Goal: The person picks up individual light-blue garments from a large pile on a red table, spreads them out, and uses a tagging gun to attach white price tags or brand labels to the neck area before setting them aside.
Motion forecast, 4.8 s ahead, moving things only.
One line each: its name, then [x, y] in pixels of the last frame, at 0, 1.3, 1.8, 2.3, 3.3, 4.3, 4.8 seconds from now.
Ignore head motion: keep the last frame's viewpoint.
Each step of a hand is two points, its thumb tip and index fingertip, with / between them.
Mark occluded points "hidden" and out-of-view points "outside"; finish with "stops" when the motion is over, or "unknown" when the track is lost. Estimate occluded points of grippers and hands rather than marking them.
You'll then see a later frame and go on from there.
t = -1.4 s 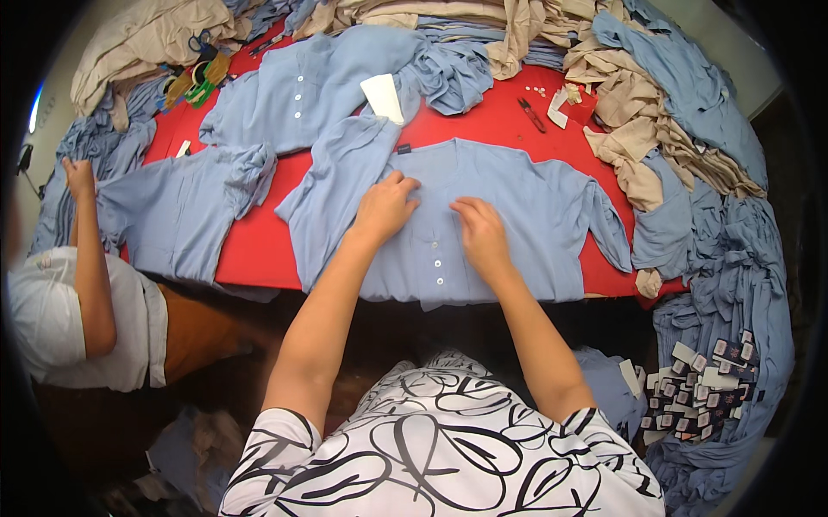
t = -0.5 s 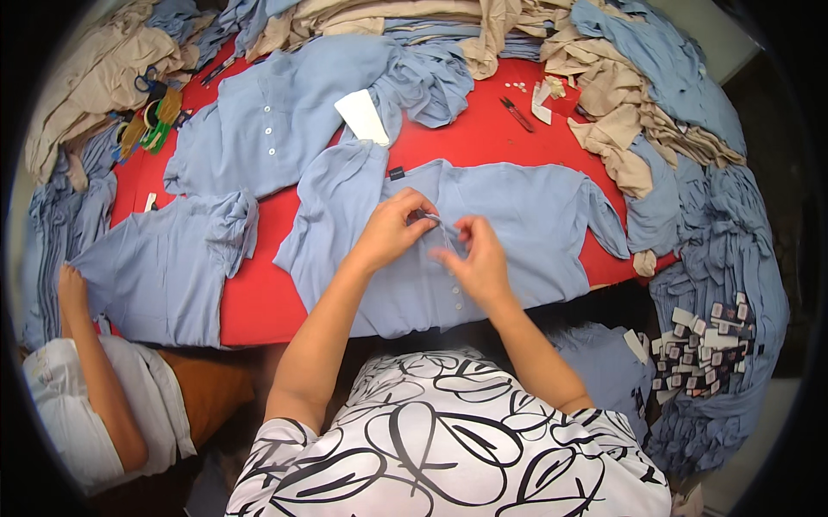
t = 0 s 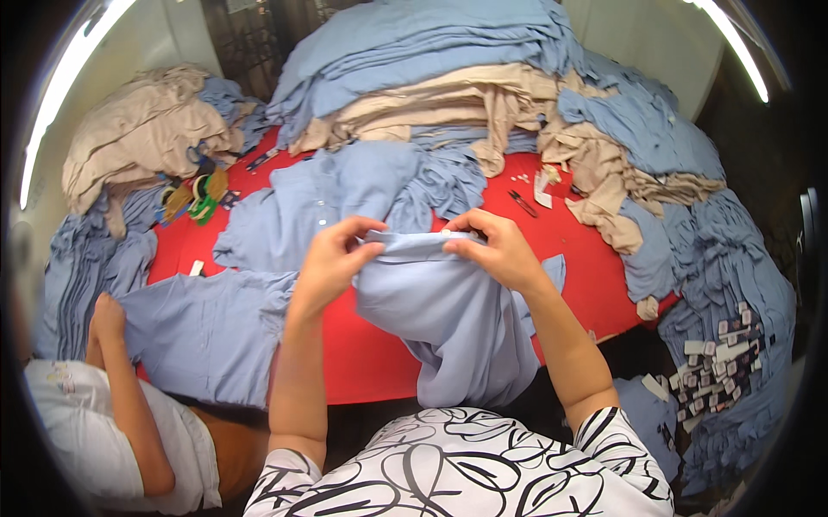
light-blue buttoned blouse: [446, 304] [434, 317] [435, 323] [435, 324] [444, 328] stops
left hand: [380, 251]/[380, 235] [396, 258]/[397, 252] [399, 271]/[403, 263] [404, 268]/[409, 263] [409, 269]/[408, 267] [415, 274]/[414, 269] [413, 282]/[412, 278]
right hand: [451, 250]/[451, 236] [444, 258]/[449, 252] [453, 273]/[457, 268] [457, 274]/[462, 271] [458, 279]/[461, 277] [459, 289]/[461, 285] [461, 288]/[463, 287]

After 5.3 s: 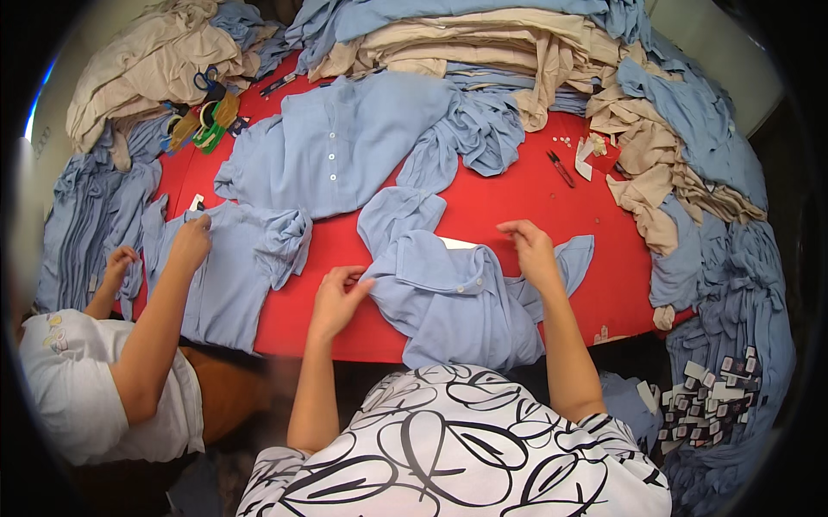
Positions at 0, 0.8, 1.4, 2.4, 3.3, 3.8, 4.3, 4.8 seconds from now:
light-blue buttoned blouse: [453, 300] [360, 470] [255, 503] [515, 275] [489, 319] [475, 286] [474, 280] [475, 278]
left hand: [373, 286]/[363, 267] outside/[154, 495] unknown
right hand: [506, 238]/[496, 227] [533, 460]/[517, 438] [423, 465]/[402, 442] [582, 246]/[589, 227] [569, 287]/[565, 273] [538, 264]/[543, 242] [520, 213]/[521, 203] [497, 228]/[500, 217]

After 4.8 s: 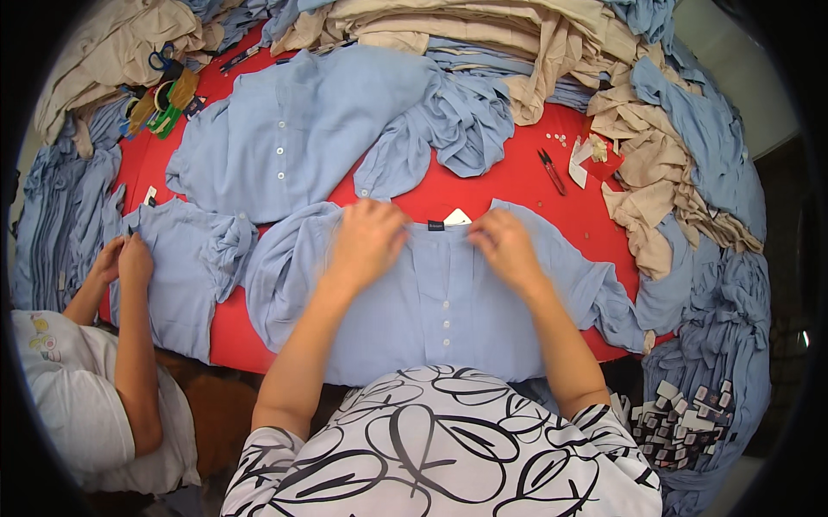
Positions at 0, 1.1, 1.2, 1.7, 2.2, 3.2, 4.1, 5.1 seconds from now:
light-blue buttoned blouse: [442, 297] [442, 292] [442, 292] [442, 292] [439, 298] [495, 277] [444, 297] [441, 291]
left hand: [400, 236]/[402, 223] [436, 305]/[438, 272] [436, 306]/[434, 268] [437, 306]/[437, 268] [299, 372]/[282, 368] [102, 286]/[107, 257] [454, 352]/[457, 321] [447, 344]/[442, 311]
right hand: [473, 237]/[479, 225] [453, 276]/[446, 256] [453, 276]/[445, 255] [457, 271]/[446, 244] [568, 351]/[583, 349] [710, 279]/[707, 266] [468, 272]/[468, 267] [453, 302]/[449, 282]

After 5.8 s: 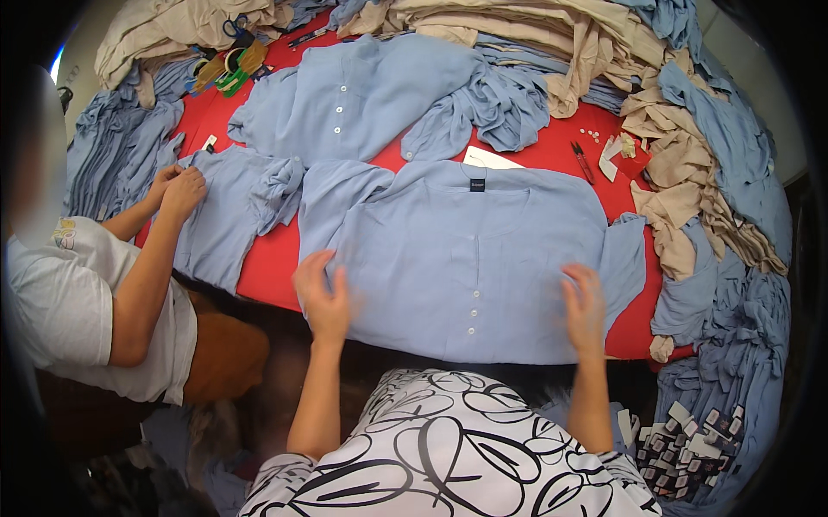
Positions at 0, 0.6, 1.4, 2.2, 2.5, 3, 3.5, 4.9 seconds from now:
light-blue buttoned blouse: [466, 265] [465, 263] [426, 501] [579, 503] [598, 444] stops
light-blue buttoned blouse: [352, 97] [352, 97] [352, 97] [352, 97] [352, 97] [355, 98] [399, 114] [478, 278]
left hand: [343, 274]/[328, 255] [313, 324]/[313, 314] [211, 273]/[234, 247] [472, 427]/[472, 423] [470, 346]/[474, 334] [355, 136]/[353, 134] [377, 185]/[354, 142] [323, 305]/[310, 282]
right hand: [567, 285]/[568, 275] [586, 342]/[601, 339] outside outside [599, 442]/[604, 437] [508, 256]/[503, 254] [550, 105]/[559, 84] [597, 313]/[602, 296]

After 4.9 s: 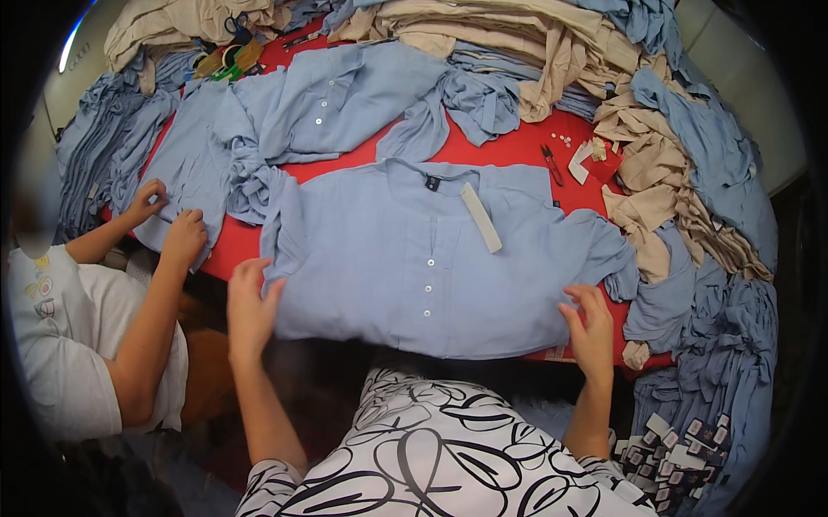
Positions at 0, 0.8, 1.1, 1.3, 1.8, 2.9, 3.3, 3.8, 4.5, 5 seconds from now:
left hand: [284, 285]/[274, 261] [364, 207]/[356, 190] [376, 194]/[370, 182] [409, 239]/[409, 227] [409, 238]/[405, 229] [430, 299]/[413, 253] [428, 296]/[411, 255] [428, 292]/[417, 252] [393, 264]/[397, 241] [303, 241]/[288, 218]
right hand: [559, 309]/[564, 292] [470, 245]/[468, 215] [473, 181]/[471, 162] [443, 239]/[445, 232] [431, 233]/[434, 231] [415, 233]/[423, 230] [432, 235]/[436, 228] [434, 240]/[435, 233] [445, 255]/[440, 231] [527, 239]/[534, 219]

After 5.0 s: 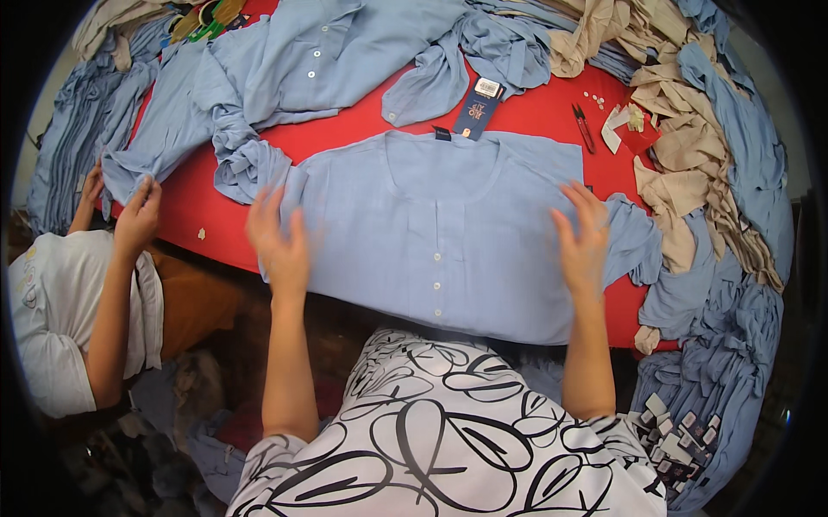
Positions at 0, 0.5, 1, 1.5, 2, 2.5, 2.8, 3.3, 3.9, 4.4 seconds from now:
light-blue buttoned blouse: [543, 379] [543, 379] [543, 379] [531, 445] [533, 446] [555, 471] [687, 353] [439, 253] [437, 247] [423, 227]
light-blue buttoned blouse: [437, 233] [441, 226] [438, 218] [454, 215] [454, 215] [454, 215] [454, 215] hidden hidden hidden
left hand: [298, 218]/[279, 193] [312, 280]/[303, 263] [305, 279]/[302, 263] [422, 371]/[423, 359] [481, 392]/[483, 395] [528, 376]/[511, 368] unknown
right hand: [555, 216]/[565, 194] [575, 325]/[594, 319] [541, 387]/[555, 377] [499, 500]/[502, 500] [500, 509]/[501, 512] [667, 500]/[668, 491] unknown

